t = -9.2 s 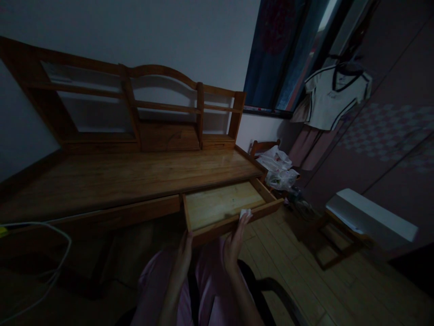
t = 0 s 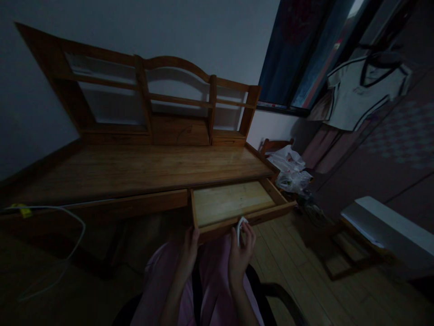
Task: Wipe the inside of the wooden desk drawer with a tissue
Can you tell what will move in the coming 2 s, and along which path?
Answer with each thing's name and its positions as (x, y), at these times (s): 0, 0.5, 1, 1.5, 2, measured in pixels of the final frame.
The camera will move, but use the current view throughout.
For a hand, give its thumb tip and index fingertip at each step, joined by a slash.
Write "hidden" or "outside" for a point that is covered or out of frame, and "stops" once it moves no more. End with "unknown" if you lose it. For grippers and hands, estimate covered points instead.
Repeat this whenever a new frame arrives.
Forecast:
white tissue: (241, 227) (241, 228) (239, 228) (225, 233) (217, 233)
right hand: (236, 231)/(242, 224) (238, 230)/(242, 225) (239, 232)/(238, 226) (226, 237)/(225, 232) (217, 239)/(214, 235)

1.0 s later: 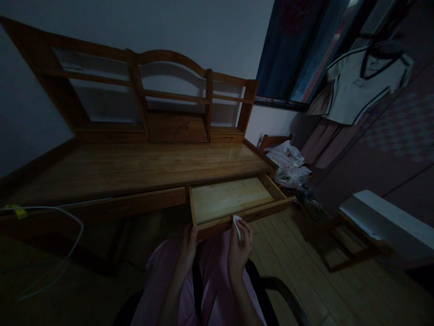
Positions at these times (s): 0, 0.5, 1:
white tissue: (237, 225) (223, 229) (215, 230)
right hand: (236, 228)/(235, 223) (224, 233)/(222, 228) (214, 236)/(212, 232)

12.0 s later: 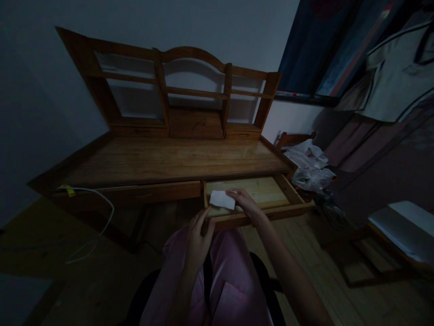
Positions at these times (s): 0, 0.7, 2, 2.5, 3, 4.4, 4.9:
white tissue: (222, 198) (220, 201) (219, 205) (214, 208) (218, 203) (235, 190) (215, 210)
left hand: (212, 220)/(212, 209) (217, 220)/(217, 206) (216, 220)/(210, 204) (222, 223)/(221, 205) (221, 223)/(219, 208) (203, 216)/(199, 209) unknown

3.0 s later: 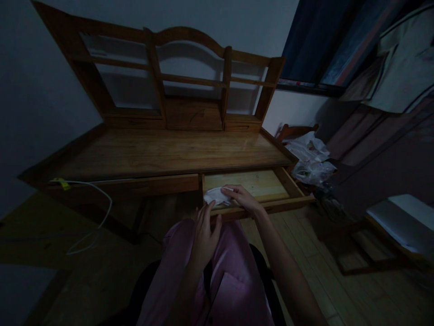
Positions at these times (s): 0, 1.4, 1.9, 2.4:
white tissue: (216, 197) (234, 183) (214, 203) (217, 204)
left hand: (219, 217)/(217, 202) (201, 210)/(197, 202) unknown
right hand: (223, 190)/(221, 196) (236, 179)/(235, 177) (218, 209)/(216, 212) (220, 203)/(219, 207)

